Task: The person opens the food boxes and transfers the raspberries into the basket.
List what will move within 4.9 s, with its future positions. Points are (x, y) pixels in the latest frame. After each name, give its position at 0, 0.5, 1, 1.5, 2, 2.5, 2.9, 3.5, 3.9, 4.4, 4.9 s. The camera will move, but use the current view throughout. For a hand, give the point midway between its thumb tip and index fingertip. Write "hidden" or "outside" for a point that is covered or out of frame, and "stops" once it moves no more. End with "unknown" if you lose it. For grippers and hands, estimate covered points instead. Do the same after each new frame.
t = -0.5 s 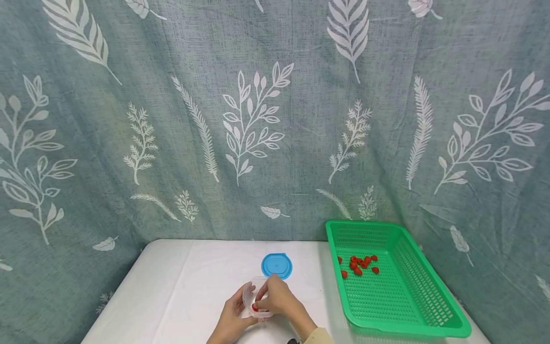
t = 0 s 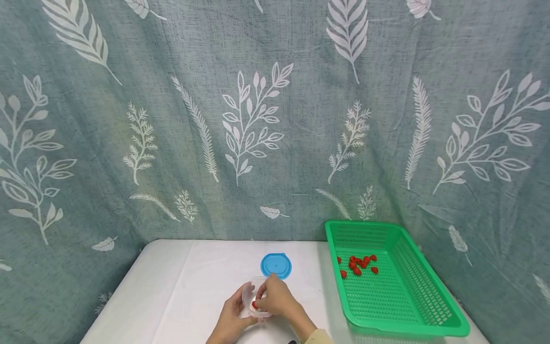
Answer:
red raspberry: (254, 305) (253, 304) (256, 301) (255, 300) (253, 289) (260, 282) (265, 277) (275, 276) (293, 266) (336, 235) (355, 230)
right hand: (265, 298) (263, 298) (266, 292) (263, 299) (261, 292) (266, 279) (270, 275) (280, 274) (297, 263) (340, 235) (358, 228)

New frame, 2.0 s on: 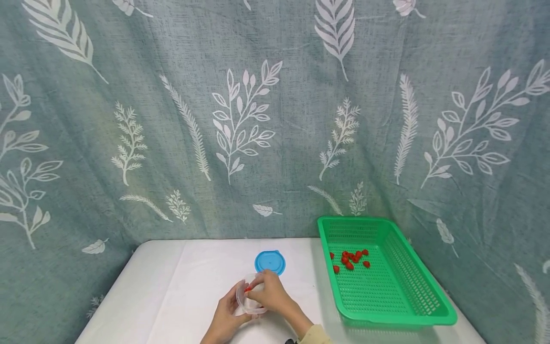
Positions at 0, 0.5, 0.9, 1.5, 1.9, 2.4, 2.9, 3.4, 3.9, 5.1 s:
red raspberry: (247, 287) (254, 280) (259, 275) (269, 273) (287, 263) (328, 231) (346, 225) (346, 227) (351, 235) (346, 246)
right hand: (256, 289) (260, 276) (264, 272) (273, 271) (290, 260) (332, 231) (350, 224) (350, 227) (355, 234) (335, 213)

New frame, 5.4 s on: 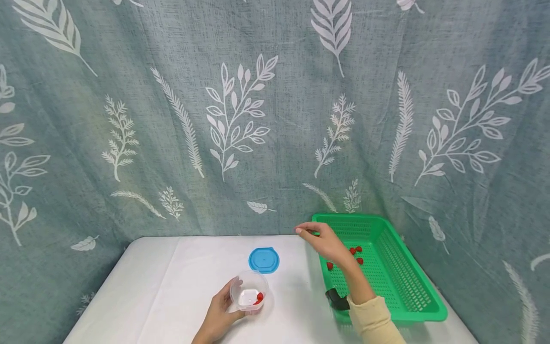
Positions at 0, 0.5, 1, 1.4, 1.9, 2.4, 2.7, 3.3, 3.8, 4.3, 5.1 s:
red raspberry: hidden hidden hidden hidden hidden hidden (247, 304) (245, 303) (245, 295) (245, 288) (280, 247)
right hand: (302, 229) (263, 273) (254, 292) (258, 298) (257, 298) (259, 299) (257, 295) (253, 295) (255, 298) (252, 286) (285, 246)

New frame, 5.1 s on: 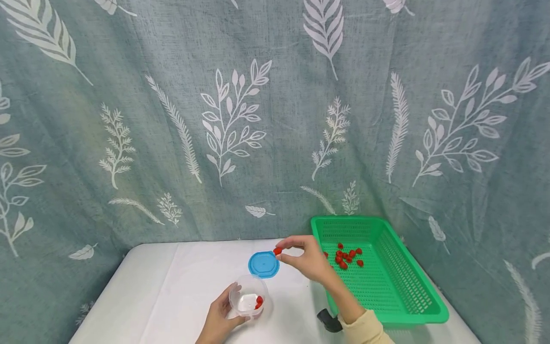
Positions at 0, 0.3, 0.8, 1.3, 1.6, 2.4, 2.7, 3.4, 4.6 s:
red raspberry: (278, 251) (309, 230) (333, 221) (336, 223) (337, 229) (333, 241) (334, 241) (331, 256) (331, 256)
right hand: (283, 250) (314, 231) (337, 220) (339, 223) (340, 228) (337, 238) (338, 240) (328, 216) (256, 292)

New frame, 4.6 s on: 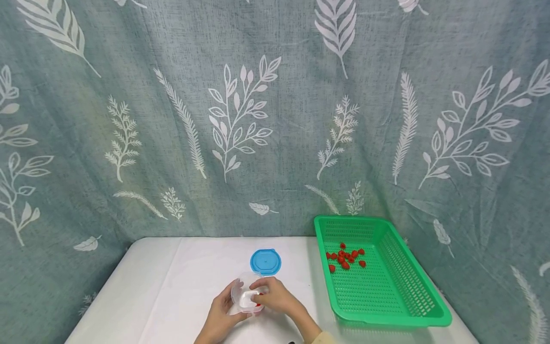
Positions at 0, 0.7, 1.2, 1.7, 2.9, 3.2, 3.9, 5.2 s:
red raspberry: hidden hidden hidden hidden (256, 274) (262, 268) (304, 233) (357, 241)
right hand: (258, 289) (263, 299) (262, 299) (265, 299) (261, 271) (265, 266) (309, 233) (359, 239)

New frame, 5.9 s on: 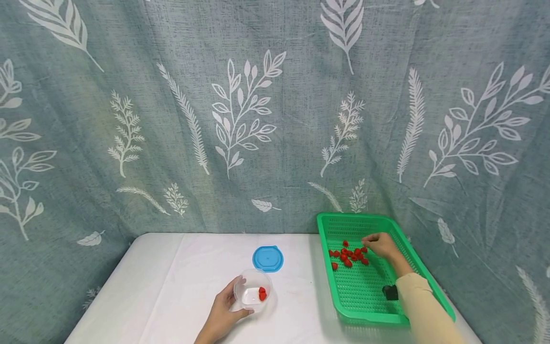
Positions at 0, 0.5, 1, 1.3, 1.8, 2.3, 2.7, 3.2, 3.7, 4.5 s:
red raspberry: (262, 296) (262, 296) (262, 296) (261, 296) (260, 296) (256, 292) (253, 289) (255, 275) (257, 265) (280, 240)
right hand: (365, 239) (328, 235) (276, 273) (262, 284) (265, 292) (260, 289) (258, 289) (257, 273) (259, 262) (282, 241)

